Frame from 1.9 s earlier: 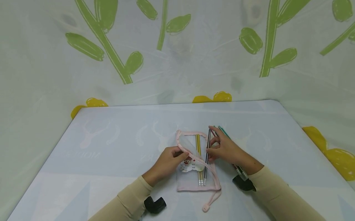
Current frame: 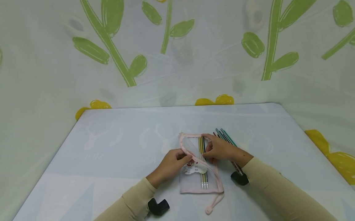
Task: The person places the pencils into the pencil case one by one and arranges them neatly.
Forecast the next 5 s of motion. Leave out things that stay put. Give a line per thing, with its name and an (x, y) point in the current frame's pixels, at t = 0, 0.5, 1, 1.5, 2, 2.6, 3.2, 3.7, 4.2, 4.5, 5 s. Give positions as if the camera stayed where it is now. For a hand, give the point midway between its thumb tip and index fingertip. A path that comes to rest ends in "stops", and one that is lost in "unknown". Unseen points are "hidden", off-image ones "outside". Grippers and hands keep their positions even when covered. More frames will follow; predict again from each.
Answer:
right hand: (200, 146) (201, 146) (201, 145) (207, 148) (214, 140) (223, 135) (228, 134) (230, 136) (232, 138) stops

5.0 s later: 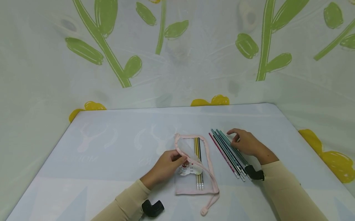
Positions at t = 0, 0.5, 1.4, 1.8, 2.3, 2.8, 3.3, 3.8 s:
teal striped pencil: (235, 155) (237, 153) (241, 145) (238, 140) (234, 140) (228, 143) (223, 141) (218, 142)
right hand: (229, 139) (229, 140) (233, 133) (234, 127) (232, 121) (228, 122) (225, 121) (221, 122)

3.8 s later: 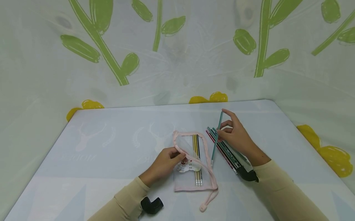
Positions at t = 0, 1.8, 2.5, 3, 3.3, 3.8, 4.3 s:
teal striped pencil: (217, 139) (206, 151) (205, 154) (205, 156) (205, 157) (204, 158) (202, 159)
right hand: (219, 119) (206, 132) (205, 135) (204, 137) (203, 138) (202, 140) (199, 142)

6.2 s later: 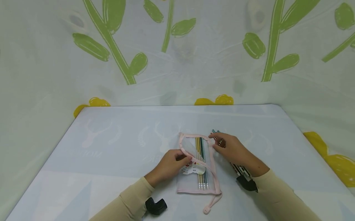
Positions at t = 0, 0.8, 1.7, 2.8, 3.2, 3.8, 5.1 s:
teal striped pencil: hidden (234, 151) (234, 151) (235, 150) (236, 150) (239, 144) (230, 145)
right hand: (211, 142) (225, 136) (230, 138) (230, 139) (232, 137) (233, 133) (229, 126)

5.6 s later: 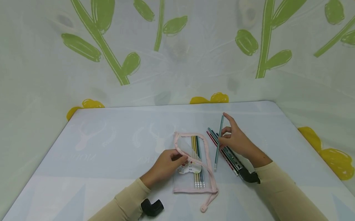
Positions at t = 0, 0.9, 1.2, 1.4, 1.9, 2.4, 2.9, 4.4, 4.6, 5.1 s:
teal striped pencil: (219, 143) (213, 148) (211, 150) (211, 151) (209, 153) (205, 156) (202, 157) (201, 161) stops
right hand: (220, 126) (213, 130) (211, 133) (211, 134) (208, 135) (203, 139) (200, 141) (201, 143) (206, 142) (217, 136)

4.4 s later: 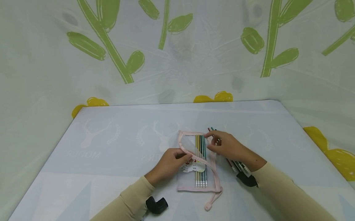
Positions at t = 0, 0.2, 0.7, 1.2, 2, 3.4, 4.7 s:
dark striped pencil: hidden hidden (235, 153) (235, 153) (235, 153) (239, 149) (235, 141)
right hand: (205, 142) (210, 141) (222, 136) (227, 137) (228, 141) (230, 138) (234, 121)

